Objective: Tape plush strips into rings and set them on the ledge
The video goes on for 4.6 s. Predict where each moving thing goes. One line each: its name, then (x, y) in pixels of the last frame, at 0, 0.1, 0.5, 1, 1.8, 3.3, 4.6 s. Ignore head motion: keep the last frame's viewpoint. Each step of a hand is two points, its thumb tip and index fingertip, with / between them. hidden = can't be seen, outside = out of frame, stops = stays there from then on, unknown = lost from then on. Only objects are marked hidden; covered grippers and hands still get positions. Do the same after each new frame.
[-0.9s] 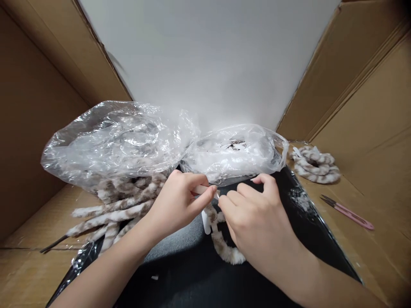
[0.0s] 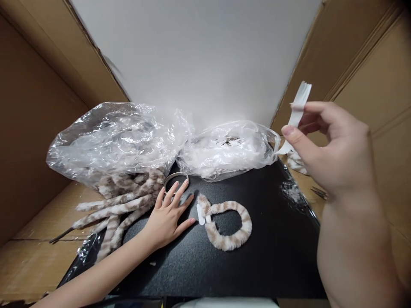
white tape strip: (295, 117) (302, 117) (325, 111) (345, 102) (354, 106) (244, 211) (241, 205)
white and brown plush ring: (227, 225) (227, 225) (227, 225) (227, 225) (227, 225) (231, 226) (229, 208)
left hand: (195, 219)/(195, 197) (197, 220)/(196, 197) (192, 199)/(205, 189) (234, 185)/(240, 189) (223, 191)/(206, 197) (233, 207)/(228, 215) (220, 203)/(220, 200)
right hand: (285, 130)/(289, 110) (292, 127)/(296, 107) (315, 118)/(317, 100) (334, 108)/(337, 94) (343, 102)/(338, 93) (242, 196)/(237, 191) (230, 194)/(234, 200)

